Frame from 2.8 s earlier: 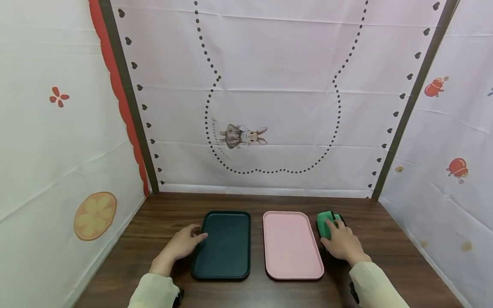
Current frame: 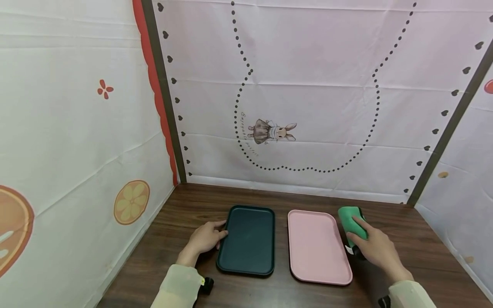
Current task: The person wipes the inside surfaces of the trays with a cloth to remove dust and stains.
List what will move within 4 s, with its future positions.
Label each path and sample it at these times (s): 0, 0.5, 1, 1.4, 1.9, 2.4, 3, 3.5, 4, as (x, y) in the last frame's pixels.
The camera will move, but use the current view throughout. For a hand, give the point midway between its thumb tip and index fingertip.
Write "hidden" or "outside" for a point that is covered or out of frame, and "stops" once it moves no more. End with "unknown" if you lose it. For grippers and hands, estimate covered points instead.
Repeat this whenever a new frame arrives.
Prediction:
green cloth with black trim: (353, 226) (339, 223) (324, 221) (311, 221) (298, 222) (284, 224) (273, 224) (267, 224) (264, 224)
right hand: (339, 221) (326, 219) (309, 218) (298, 219) (286, 221) (273, 224) (261, 226) (256, 225) (252, 225)

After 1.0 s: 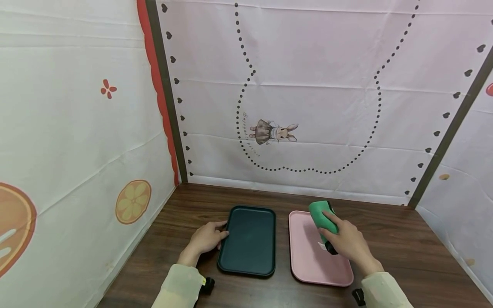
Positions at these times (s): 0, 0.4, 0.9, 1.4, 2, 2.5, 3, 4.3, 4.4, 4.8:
green cloth with black trim: (325, 222) (312, 222) (299, 223) (286, 224) (274, 224) (269, 224) (265, 224) (262, 223) stops
right hand: (310, 219) (299, 219) (287, 222) (274, 224) (262, 226) (257, 225) (253, 225) (249, 225) (249, 224) (247, 221)

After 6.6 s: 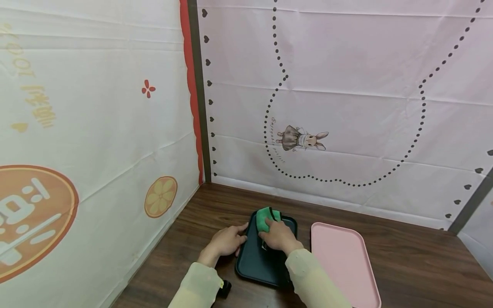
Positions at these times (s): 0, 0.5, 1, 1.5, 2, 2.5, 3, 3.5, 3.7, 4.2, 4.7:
green cloth with black trim: (268, 222) (263, 223) (261, 227) (261, 231) (259, 236) (258, 241) (257, 246) (256, 250) (254, 252) (252, 256) (251, 261)
right hand: (252, 224) (249, 226) (248, 230) (246, 234) (245, 239) (244, 245) (242, 252) (240, 257) (239, 260) (236, 265) (236, 270)

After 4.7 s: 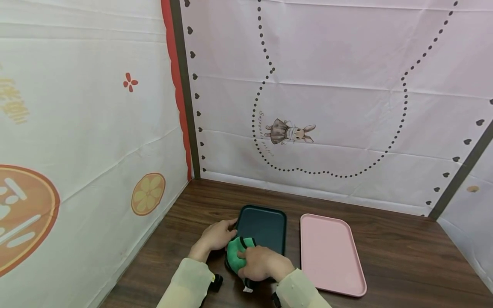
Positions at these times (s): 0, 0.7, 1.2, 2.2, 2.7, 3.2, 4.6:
green cloth with black trim: (241, 255) (243, 256) (247, 258) (261, 261) (267, 263) (267, 262) (270, 242)
right hand: (226, 265) (230, 263) (234, 264) (249, 267) (256, 269) (257, 267) (260, 245)

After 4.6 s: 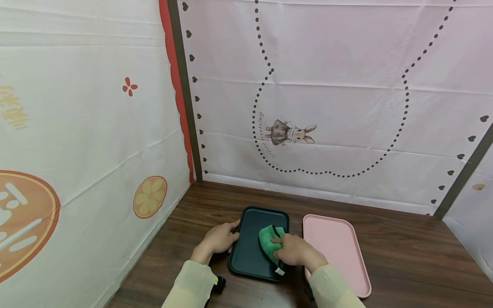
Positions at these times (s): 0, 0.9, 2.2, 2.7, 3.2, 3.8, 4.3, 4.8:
green cloth with black trim: (272, 244) (273, 233) (275, 223) (275, 221) (272, 220) (265, 219) (259, 218) (256, 219)
right hand: (262, 246) (262, 235) (265, 224) (261, 221) (259, 222) (251, 221) (245, 221) (242, 221)

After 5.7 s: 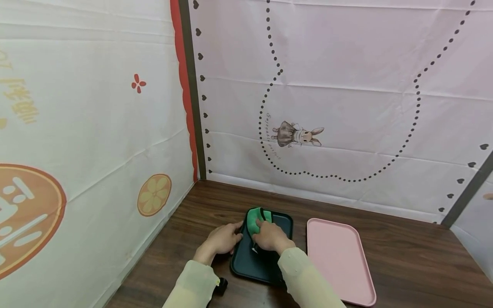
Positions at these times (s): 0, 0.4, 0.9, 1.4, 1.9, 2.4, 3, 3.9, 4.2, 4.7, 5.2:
green cloth with black trim: (258, 223) (257, 227) (255, 231) (254, 236) (253, 241) (252, 245) (250, 250) (251, 256) (253, 257) (258, 258) (265, 260)
right hand: (244, 227) (242, 230) (241, 236) (240, 241) (238, 247) (237, 253) (235, 258) (237, 261) (239, 262) (245, 263) (252, 265)

